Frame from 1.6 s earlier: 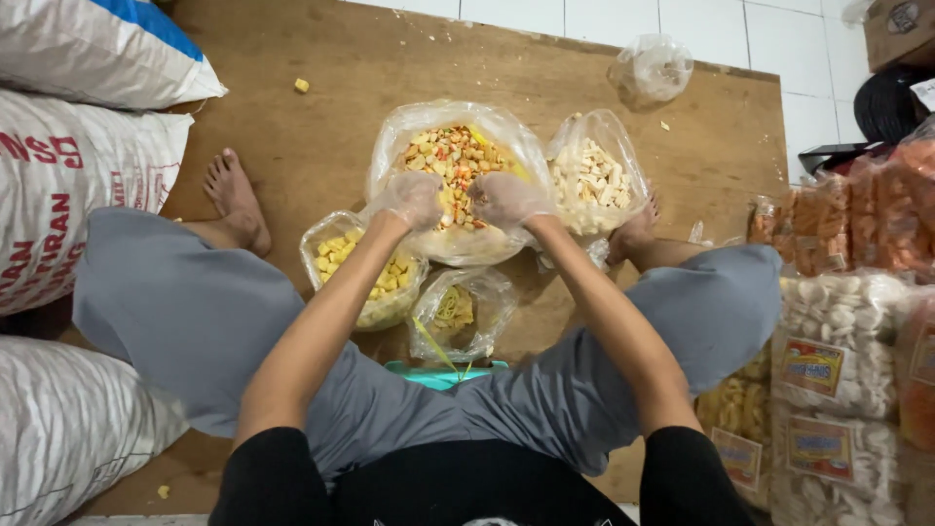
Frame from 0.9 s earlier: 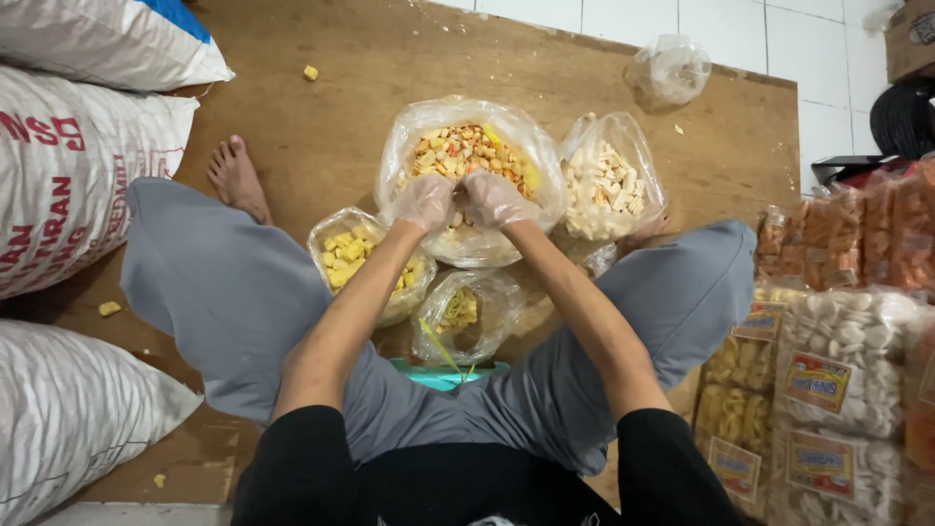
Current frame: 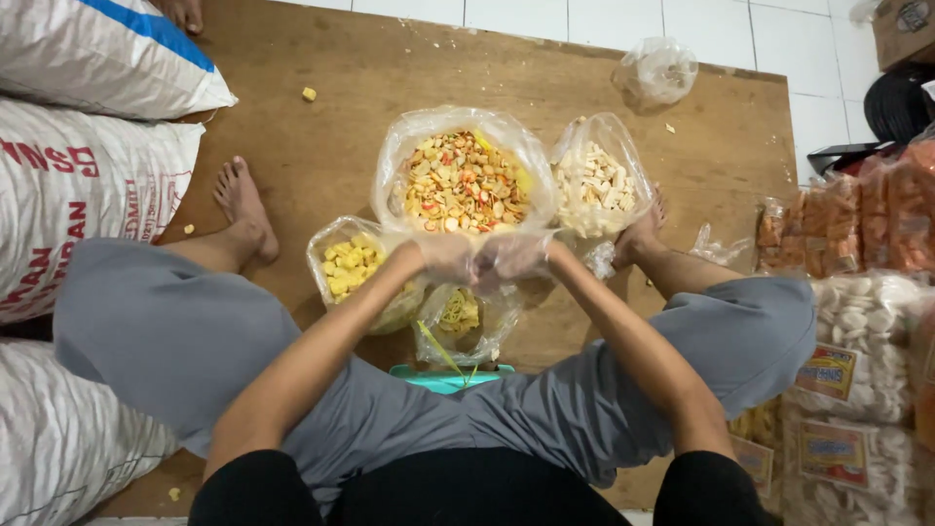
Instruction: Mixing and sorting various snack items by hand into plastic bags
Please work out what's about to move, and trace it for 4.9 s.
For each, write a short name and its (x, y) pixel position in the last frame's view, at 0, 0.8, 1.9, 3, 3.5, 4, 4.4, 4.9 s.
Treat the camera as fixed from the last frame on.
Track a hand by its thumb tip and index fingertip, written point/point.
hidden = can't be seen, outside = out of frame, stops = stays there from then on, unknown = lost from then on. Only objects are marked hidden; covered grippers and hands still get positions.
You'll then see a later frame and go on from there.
left hand: (473, 296)/(471, 284) (445, 205)/(439, 207) (437, 199)/(435, 205) (481, 246)/(473, 240) (471, 297)/(466, 286) (415, 212)/(414, 213) (418, 197)/(415, 201) (441, 198)/(435, 203)
right hand: (479, 287)/(476, 276) (467, 209)/(468, 202) (466, 203)/(461, 197) (471, 240)/(467, 227) (493, 299)/(483, 283) (451, 223)/(453, 214) (449, 207)/(452, 198) (457, 203)/(457, 196)

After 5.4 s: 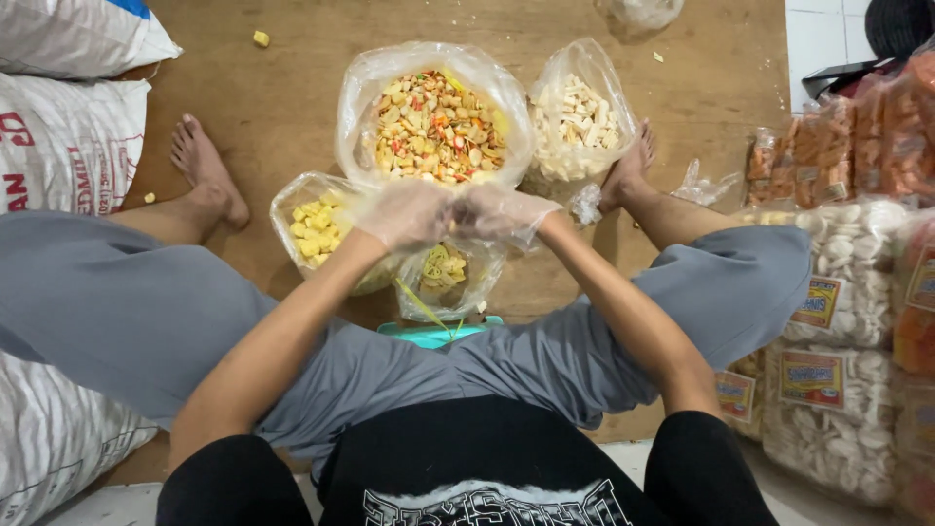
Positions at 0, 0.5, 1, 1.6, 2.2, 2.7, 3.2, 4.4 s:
left hand: (443, 224)/(436, 226) (456, 265)/(446, 262) (412, 172)/(411, 168) (401, 175)/(409, 170) (404, 167)/(402, 169) (405, 157)/(397, 156) (356, 234)/(345, 221) (412, 147)/(408, 135)
right hand: (458, 242)/(461, 233) (471, 283)/(468, 265) (463, 165)/(458, 148) (440, 160)/(440, 157) (434, 157)/(437, 153) (405, 155)/(406, 146) (336, 250)/(344, 235) (433, 144)/(440, 142)

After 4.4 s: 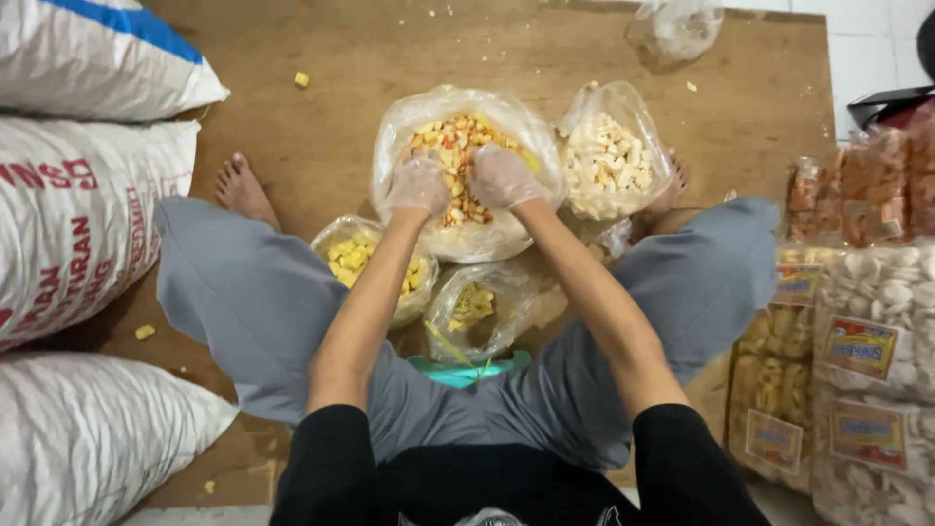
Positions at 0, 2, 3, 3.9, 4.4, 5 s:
left hand: (444, 182)/(440, 170) (424, 176)/(416, 151) (360, 282)/(356, 264) (448, 206)/(443, 189) (464, 195)/(463, 192) (467, 188)/(468, 189)
right hand: (465, 179)/(471, 176) (441, 161)/(433, 153) (348, 306)/(345, 289) (471, 209)/(476, 185) (469, 199)/(474, 193) (474, 192)/(478, 192)

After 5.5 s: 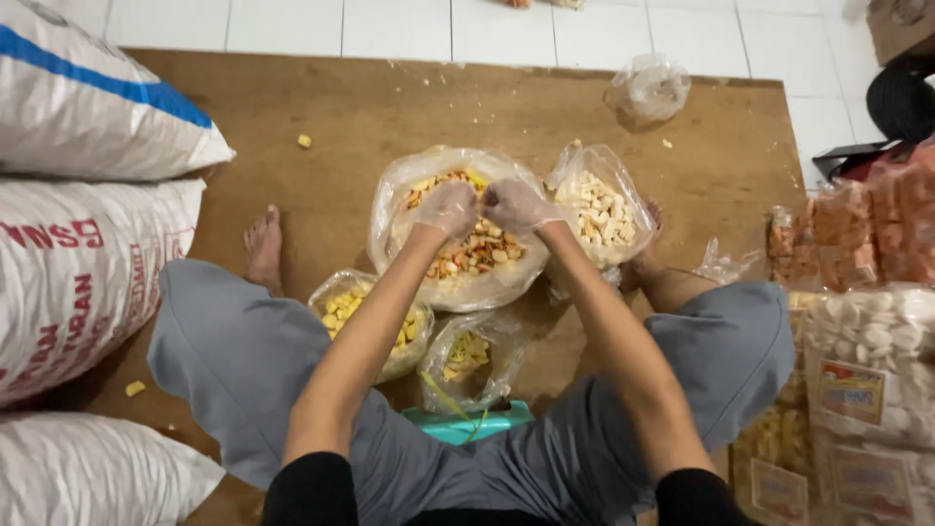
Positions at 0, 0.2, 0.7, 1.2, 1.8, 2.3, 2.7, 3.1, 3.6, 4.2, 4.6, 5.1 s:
left hand: (475, 213)/(470, 219) (490, 220)/(482, 219) (487, 329)/(480, 315) (498, 324)/(495, 327) (480, 316)/(475, 311) (443, 238)/(438, 240) (461, 219)/(464, 221) (462, 218)/(462, 220) (474, 216)/(463, 214) (486, 317)/(479, 313) (486, 343)/(480, 336) (464, 270)/(463, 272)
right hand: (480, 215)/(486, 216) (493, 216)/(502, 218) (495, 294)/(500, 301) (517, 312)/(505, 311) (505, 323)/(507, 327) (493, 249)/(493, 245) (470, 226)/(476, 226) (470, 221)/(471, 218) (480, 224)/(482, 224) (511, 316)/(507, 308) (524, 339)/(509, 335) (497, 291)/(492, 279)

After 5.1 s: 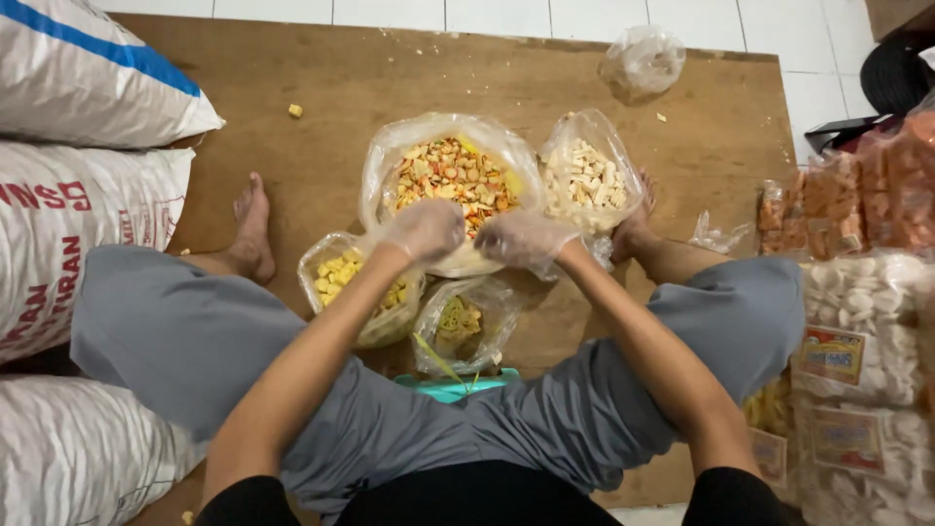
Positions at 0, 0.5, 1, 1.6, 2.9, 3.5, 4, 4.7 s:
left hand: (454, 247)/(453, 249) (419, 220)/(419, 215) (426, 217)/(422, 215) (438, 210)/(440, 193) (471, 310)/(473, 311) (445, 214)/(432, 211) (445, 185)/(439, 172) (437, 152)/(433, 164)
right hand: (486, 268)/(481, 256) (460, 218)/(459, 213) (441, 202)/(443, 202) (453, 203)/(453, 203) (488, 302)/(471, 293) (463, 214)/(468, 196) (461, 188)/(470, 184) (447, 178)/(450, 175)

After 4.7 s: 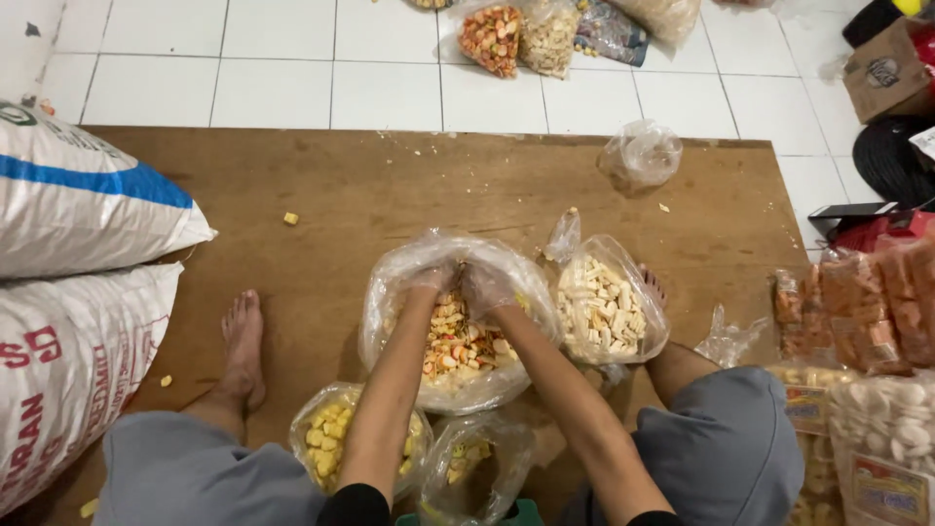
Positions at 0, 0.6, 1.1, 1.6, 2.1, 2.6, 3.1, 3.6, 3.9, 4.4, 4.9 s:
handful of yellow ring crackers: hidden (455, 270) (485, 293) (518, 420) (472, 457) stops
left hand: (452, 264)/(446, 271) (449, 289)/(449, 278) (461, 326)/(468, 312) (487, 478)/(489, 453) (465, 431)/(458, 420) (432, 332)/(428, 324) (418, 335)/(417, 326) (406, 333)/(407, 325) (416, 335)/(418, 328) (424, 334)/(427, 329) (466, 363)/(465, 367)
right hand: (462, 286)/(465, 281) (471, 303)/(466, 278) (496, 325)/(494, 308) (518, 444)/(503, 425) (510, 469)/(499, 444) (495, 358)/(497, 338) (480, 342)/(488, 326) (483, 320)/(486, 311) (480, 321)/(484, 310) (481, 317)/(482, 313) (488, 380)/(480, 373)

